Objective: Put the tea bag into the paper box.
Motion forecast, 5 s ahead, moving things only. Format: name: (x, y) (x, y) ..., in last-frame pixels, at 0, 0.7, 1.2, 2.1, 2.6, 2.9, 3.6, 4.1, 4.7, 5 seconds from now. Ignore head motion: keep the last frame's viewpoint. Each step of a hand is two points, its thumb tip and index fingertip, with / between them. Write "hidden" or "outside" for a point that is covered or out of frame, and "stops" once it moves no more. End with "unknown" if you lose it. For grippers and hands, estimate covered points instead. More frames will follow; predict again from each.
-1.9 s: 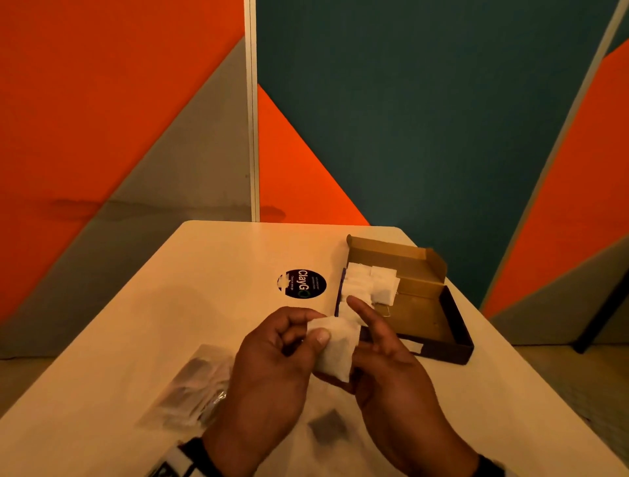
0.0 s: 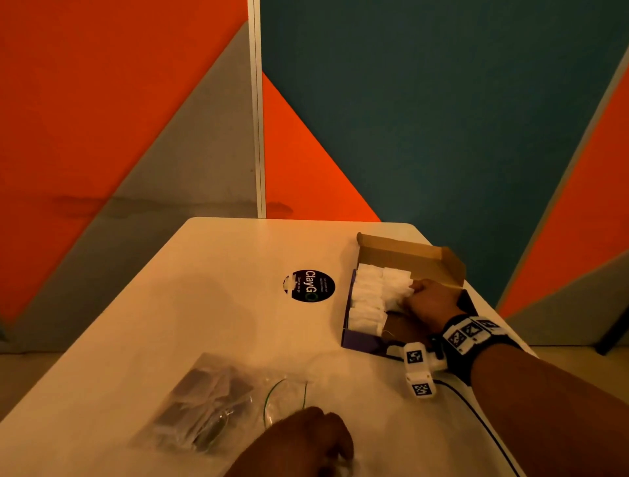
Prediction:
white tea bag: (399, 293) (398, 316) (398, 316) (398, 316) (398, 316) (398, 316) hidden hidden hidden hidden
white tea bag: hidden (308, 396) (317, 435) (287, 375) (314, 356) (326, 363) (398, 309) (398, 313) stops
clear zip bag with green seal: (221, 405) (221, 405) (221, 405) (221, 405) (221, 405) (221, 405) (221, 405) (242, 423) (230, 413) (230, 413)
left hand: (334, 436)/(364, 438) (308, 391)/(309, 364) (328, 469)/(340, 395) (289, 347)/(294, 359) (308, 348)/(308, 341) (324, 348)/(324, 340) (190, 451)/(201, 394) (204, 469)/(227, 353) (206, 450)/(227, 377) (207, 451)/(228, 376)
right hand: (401, 300)/(403, 297) (299, 414)/(294, 370) (343, 405)/(336, 421) (361, 396)/(359, 380) (357, 350)/(363, 320) (341, 357)/(326, 353) (405, 312)/(397, 308) (338, 344)/(335, 345) (251, 422)/(239, 387) (273, 401)/(258, 382)

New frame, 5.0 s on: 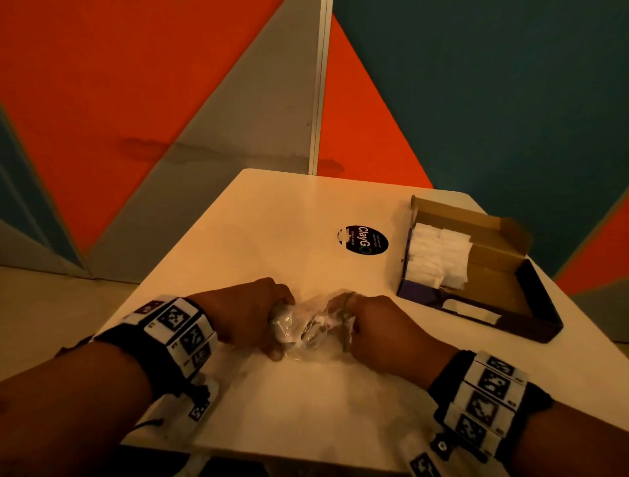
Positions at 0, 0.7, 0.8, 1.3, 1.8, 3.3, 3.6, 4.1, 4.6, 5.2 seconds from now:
clear zip bag with green seal: (311, 327) (304, 324) (304, 325) (316, 331) (328, 335) (371, 339) stops
pair of white tea bags: hidden hidden hidden hidden hidden (412, 282) (404, 289) (397, 291) (391, 306) (402, 289)
left hand: (283, 359)/(296, 304) (280, 362)/(294, 310) (280, 363)/(295, 309) (280, 361)/(294, 307) (281, 362)/(297, 309) (439, 303)/(412, 267) (399, 303)/(408, 278) (399, 297)/(404, 269) (386, 300)/(413, 287) (409, 283)/(419, 276)
right hand: (340, 328)/(325, 312) (341, 325)/(329, 319) (351, 323)/(337, 320) (353, 332)/(350, 328) (351, 332)/(344, 329) (412, 302)/(427, 284) (421, 295)/(424, 272) (423, 292)/(415, 291) (433, 301)/(418, 294) (453, 293)/(448, 293)

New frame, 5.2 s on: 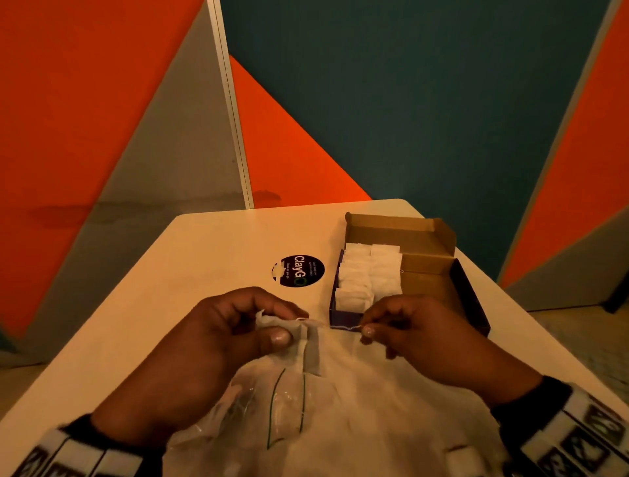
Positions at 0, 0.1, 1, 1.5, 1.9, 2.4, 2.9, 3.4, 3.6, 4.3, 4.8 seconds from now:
pair of white tea bags: (293, 341) (297, 336) (326, 336) (294, 316) (311, 320) (315, 359) (296, 340) (266, 314) (304, 335) (309, 318) (322, 314)
left hand: (285, 340)/(296, 329) (301, 339)/(296, 325) (324, 325)/(319, 316) (296, 311)/(294, 296) (309, 308)/(303, 290) (324, 349)/(343, 302) (301, 316)/(302, 323) (275, 291)/(277, 301) (305, 308)/(309, 318) (303, 318)/(300, 302) (310, 314)/(309, 280)
right hand: (359, 327)/(353, 329) (351, 337)/(345, 339) (351, 313)/(319, 302) (352, 350)/(328, 369) (334, 350)/(313, 357) (315, 358)/(309, 370) (331, 334)/(320, 344) (353, 303)/(336, 297) (308, 318)/(300, 326) (330, 300)/(318, 313) (344, 298)/(342, 250)

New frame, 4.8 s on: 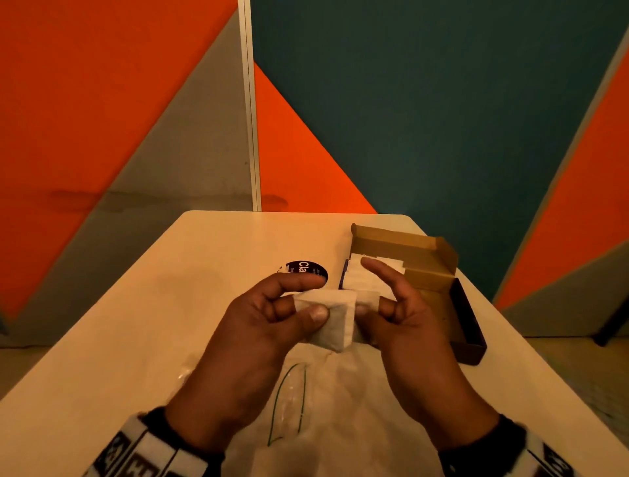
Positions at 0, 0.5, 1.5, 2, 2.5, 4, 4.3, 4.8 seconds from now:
clear zip bag with green seal: (275, 408) (275, 408) (275, 408) (275, 408) (260, 403) (229, 398) (227, 398) (232, 395)
pair of white tea bags: (332, 319) (334, 318) (402, 267) (386, 308) (386, 302) (380, 304) stops
left hand: (323, 316)/(324, 285) (329, 316)/(312, 285) (253, 302)/(251, 289) (243, 405)/(249, 354) (229, 443)/(261, 350) (221, 439)/(239, 389) (221, 441)/(238, 397) (224, 432)/(239, 386)
right hand: (354, 305)/(357, 259) (348, 316)/(346, 263) (402, 275)/(401, 266) (386, 319)/(384, 303) (386, 300)/(392, 291) (254, 397)/(255, 379) (269, 393)/(260, 388) (273, 375)/(270, 378)

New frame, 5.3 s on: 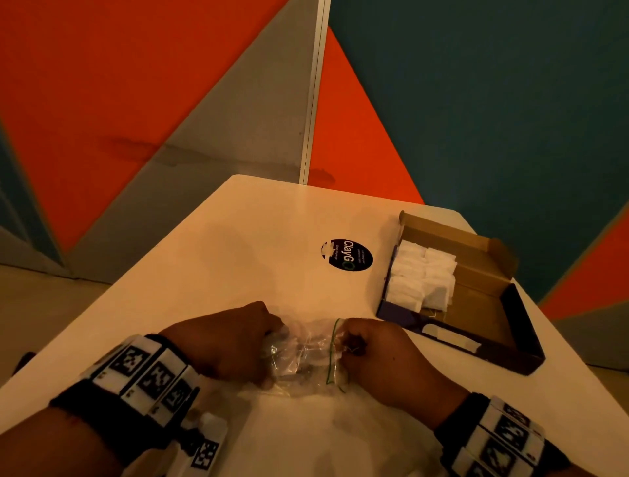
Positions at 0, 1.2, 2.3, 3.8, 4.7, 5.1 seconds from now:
clear zip bag with green seal: (303, 356) (303, 355) (317, 354) (346, 360) stops
pair of white tea bags: hidden hidden (344, 351) (412, 315) (392, 317) (391, 317)
left hand: (271, 384)/(282, 350) (270, 385)/(278, 356) (274, 388)/(286, 357) (329, 345)/(337, 284) (394, 278)/(395, 284) (388, 285)/(390, 290)
right hand: (339, 353)/(333, 357) (330, 362)/(312, 339) (378, 341)/(359, 330) (425, 280)/(420, 277) (415, 307)/(398, 310) (406, 305)/(401, 309)

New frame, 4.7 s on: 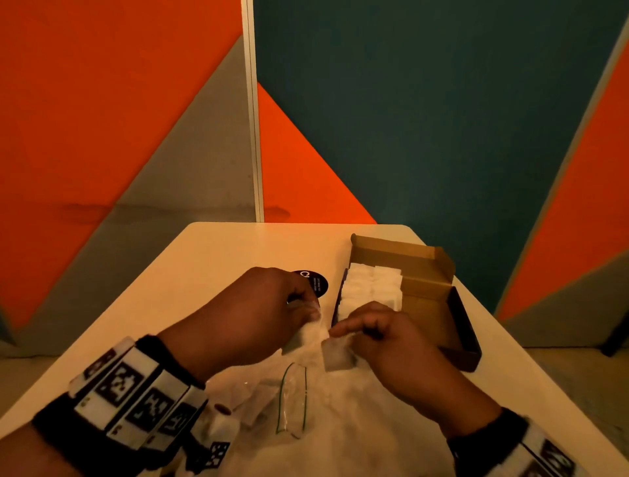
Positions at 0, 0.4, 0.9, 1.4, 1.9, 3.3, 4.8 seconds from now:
pair of white tea bags: (322, 344) (321, 344) (259, 338) (289, 351) (319, 317) (313, 324) (318, 310)
left hand: (318, 307)/(320, 313) (314, 314)/(317, 319) (274, 316)/(275, 318) (287, 329)/(292, 327) (307, 298)/(307, 294) (314, 325)/(305, 302) (302, 300)/(305, 290)
right hand: (345, 330)/(328, 336) (334, 330)/(332, 334) (366, 313)/(361, 318) (325, 326)/(318, 336) (329, 327)/(319, 329) (316, 327)/(316, 315) (341, 301)/(324, 286)

